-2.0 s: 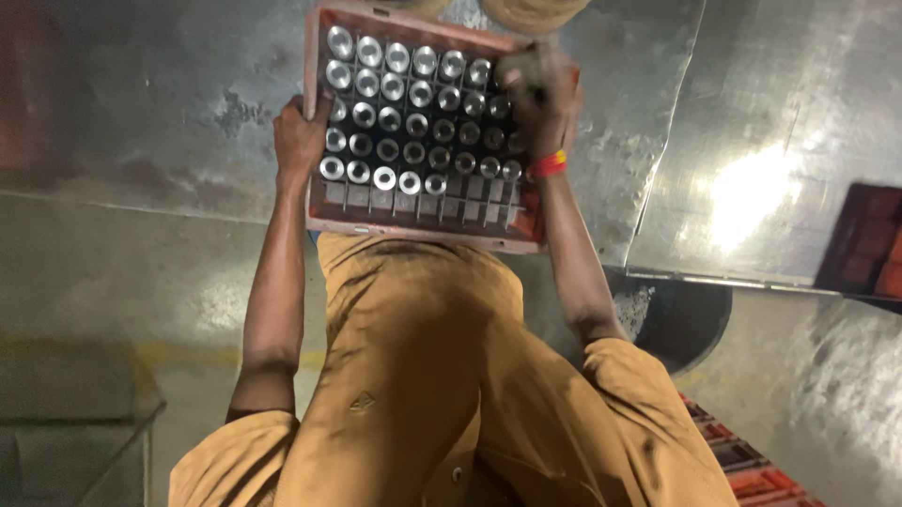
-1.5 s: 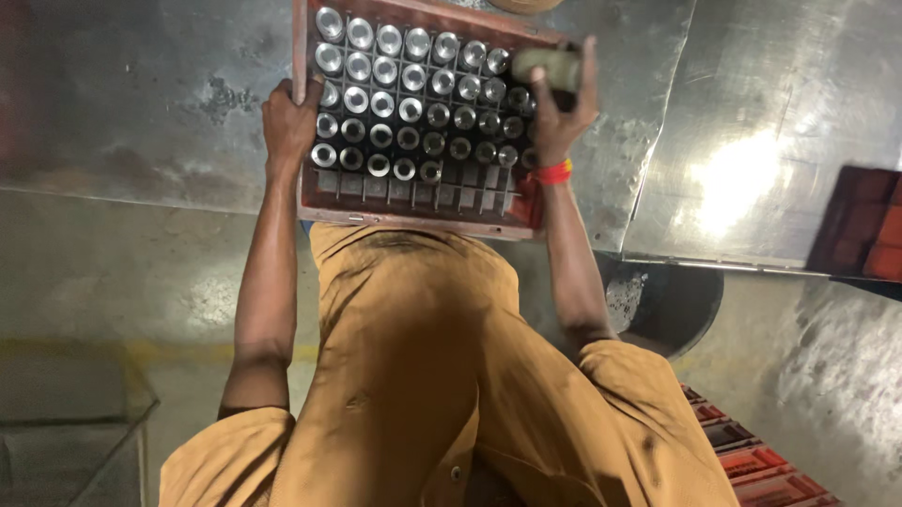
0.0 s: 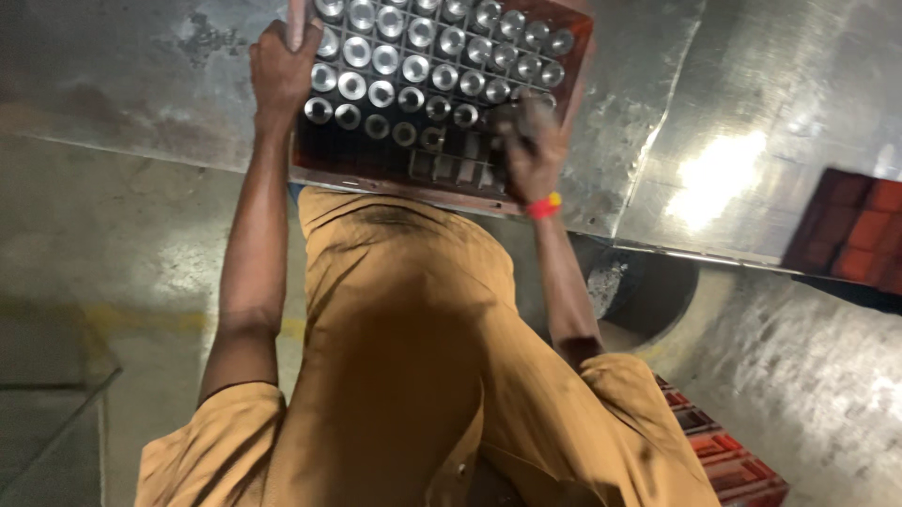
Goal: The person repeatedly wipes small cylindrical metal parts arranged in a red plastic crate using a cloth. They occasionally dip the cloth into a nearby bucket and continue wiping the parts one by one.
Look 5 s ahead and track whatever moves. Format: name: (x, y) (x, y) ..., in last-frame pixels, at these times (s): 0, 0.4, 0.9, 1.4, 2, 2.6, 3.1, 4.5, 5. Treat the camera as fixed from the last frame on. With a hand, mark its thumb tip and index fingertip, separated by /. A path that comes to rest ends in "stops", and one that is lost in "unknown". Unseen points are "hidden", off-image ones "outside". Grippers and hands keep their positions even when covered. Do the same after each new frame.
pale green cylindrical block: (521, 121) (537, 129) (508, 71) (513, 10) (475, 29) (463, 100) (469, 123) outside outside
left hand: (315, 21)/(298, 39) (317, 23)/(296, 29) (309, 111)/(264, 85) (293, 108)/(252, 92) (297, 107)/(258, 96) (291, 107)/(256, 90) (294, 105)/(256, 88) (286, 113)/(253, 96) (291, 116)/(267, 91)
right hand: (515, 126)/(545, 96) (510, 131)/(546, 108) (499, 74)/(535, 40) (512, 11)/outside (476, 22)/outside (462, 96)/(492, 54) (456, 139)/(483, 107) outside outside

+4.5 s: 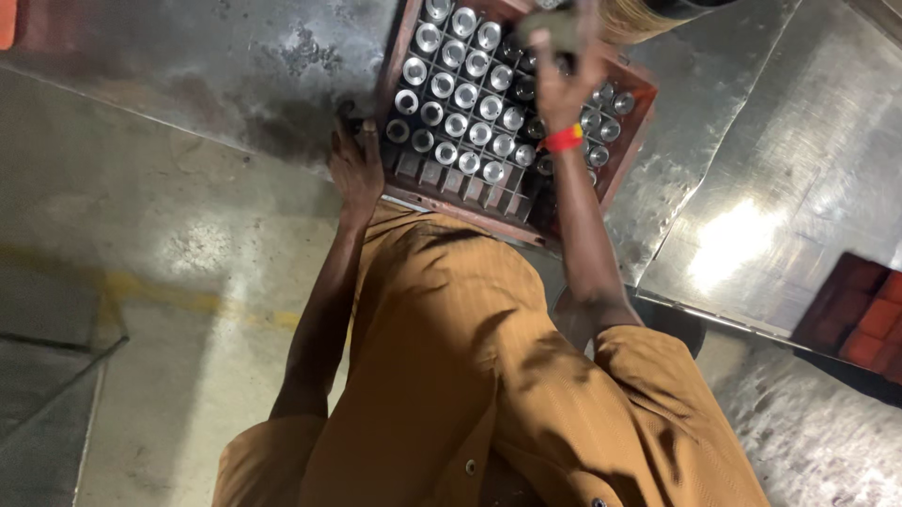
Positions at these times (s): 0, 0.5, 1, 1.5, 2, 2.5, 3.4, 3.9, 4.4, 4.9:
pale green cylindrical block: (552, 30) outside (488, 87) (498, 110) (452, 142) (469, 108) (491, 9) outside (476, 46) (475, 73)
left hand: (370, 123)/(342, 104) (373, 126)/(357, 101) (374, 121)/(362, 104) (379, 123)/(354, 105) (390, 120)/(374, 106) (401, 115)/(383, 86) (382, 100)/(361, 71) (393, 101)/(374, 74) stops
right hand: (539, 34)/outside (518, 12)/outside (479, 83)/(496, 49) (479, 124)/(505, 93) (446, 153)/(465, 124) (457, 109)/(488, 89) (480, 13)/outside outside (467, 39)/(497, 1) (457, 74)/(490, 39)

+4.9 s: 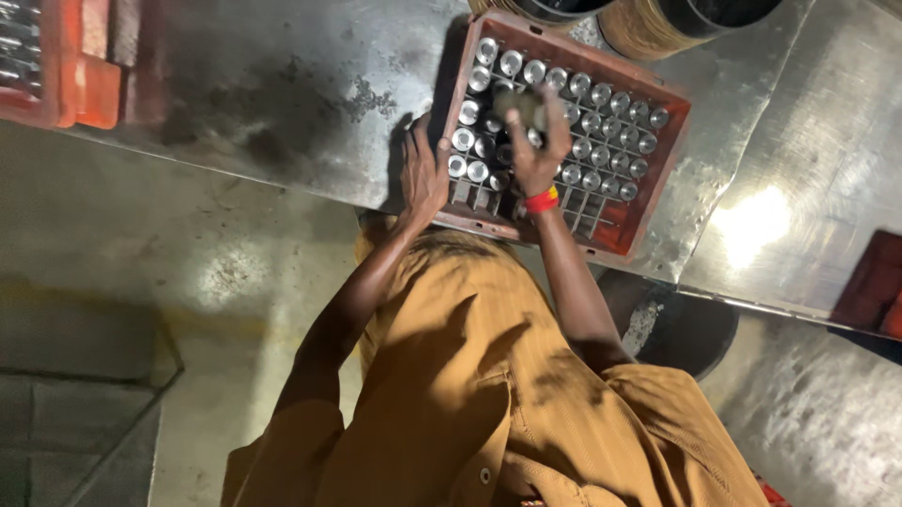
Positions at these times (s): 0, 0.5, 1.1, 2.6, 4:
pale green cylindrical block: (523, 108) (517, 71) (492, 137) (497, 192) (587, 155)
left hand: (446, 140)/(427, 113) (444, 140)/(428, 115) (438, 140)/(424, 120) (426, 140)/(414, 123) (421, 136)/(400, 117)
right hand: (505, 111)/(537, 78) (495, 72)/(533, 35) (481, 149)/(503, 121) (487, 204)/(504, 180) (580, 153)/(613, 130)

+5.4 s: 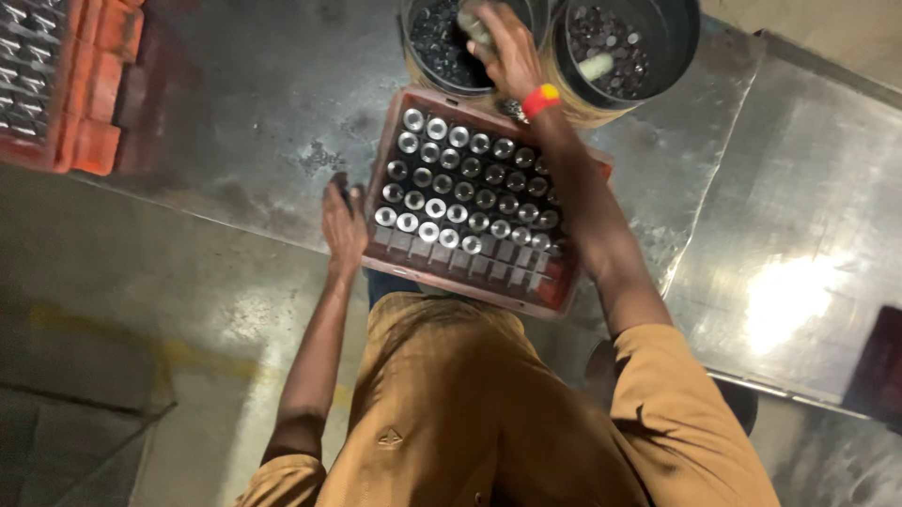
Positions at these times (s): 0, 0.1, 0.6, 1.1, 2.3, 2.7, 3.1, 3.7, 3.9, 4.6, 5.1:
pale green cylindrical block: (475, 27) (466, 44) (472, 60) stops
steel cylinders: hidden hidden hidden hidden hidden (430, 149) (466, 153) (429, 152) stops
steel cylinders: hidden hidden hidden hidden hidden hidden hidden hidden hidden (438, 201) (420, 178)
left hand: (356, 186)/(341, 173) (358, 189)/(344, 175) (387, 208)/(361, 183) (415, 125)/(408, 87) (402, 151)/(411, 126) (419, 135)/(407, 114) (378, 112)/(397, 115) (396, 181)/(399, 151) (395, 166)/(397, 136) (404, 189)/(402, 166) (391, 192)/(394, 158)
right hand: (471, 42)/(472, 4) (466, 53)/(450, 23) (456, 146)/(464, 134) (426, 132)/(434, 113) (435, 156)/(437, 140) (411, 143)/(422, 135) (473, 134)/(477, 126) (427, 186)/(429, 170) (415, 182)/(419, 169) (431, 195)/(446, 184) (412, 206)/(419, 194)

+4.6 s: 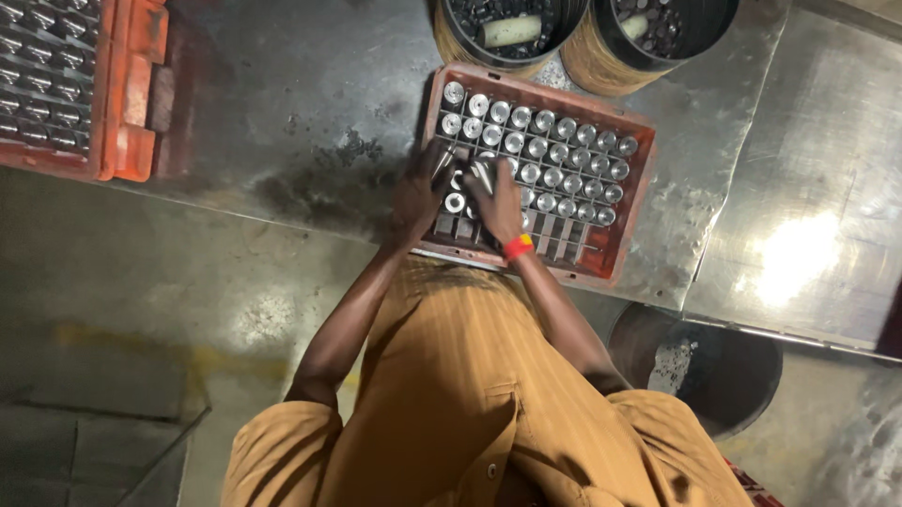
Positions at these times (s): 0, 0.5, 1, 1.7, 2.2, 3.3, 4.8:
steel cylinders: (482, 177) (466, 155) (466, 155) (466, 155) (466, 155) hidden hidden
steel cylinders: hidden hidden (497, 173) (460, 180) (460, 180) hidden hidden
steel cylinders: hidden hidden hidden hidden (433, 206) (451, 207) hidden
left hand: (447, 169)/(444, 145) (433, 173)/(435, 138) (424, 154)/(428, 155) (437, 200)/(429, 174) (431, 196)/(424, 180) (505, 112)/(494, 85) (492, 145)/(482, 129)
right hand: (475, 173)/(488, 161) (456, 185)/(462, 172) (508, 167)/(498, 161) (453, 212)/(455, 199) (471, 211)/(474, 201) (521, 113)/(536, 96) (546, 136)/(541, 131)

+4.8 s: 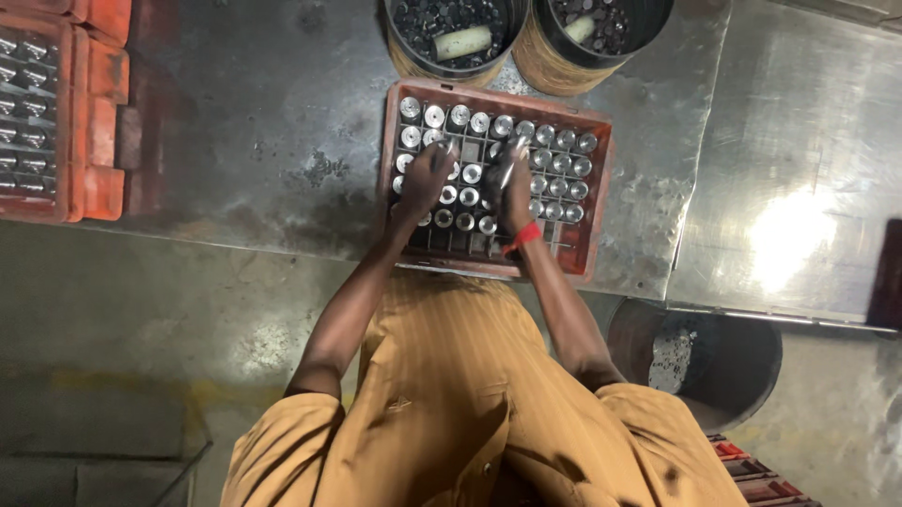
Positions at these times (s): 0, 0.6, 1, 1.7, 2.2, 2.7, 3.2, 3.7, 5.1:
steel cylinders: (510, 162) (489, 154) (475, 148) (475, 148) (475, 148) (475, 148) (475, 148) (475, 148) hidden
left hand: (456, 153)/(446, 138) (453, 169)/(445, 152) (456, 168)/(446, 155) (449, 185)/(447, 167) (447, 197)/(446, 179) (451, 198)/(440, 183) (435, 234)/(436, 207) (423, 195)/(433, 190) (505, 101)/(498, 99)
right hand: (508, 139)/(504, 135) (473, 174)/(480, 155) (470, 171)/(477, 156) (479, 190)/(487, 169) (469, 201)/(468, 186) (486, 208)/(489, 196) (469, 230)/(471, 218) (511, 207)/(506, 195) (583, 121)/(576, 107)

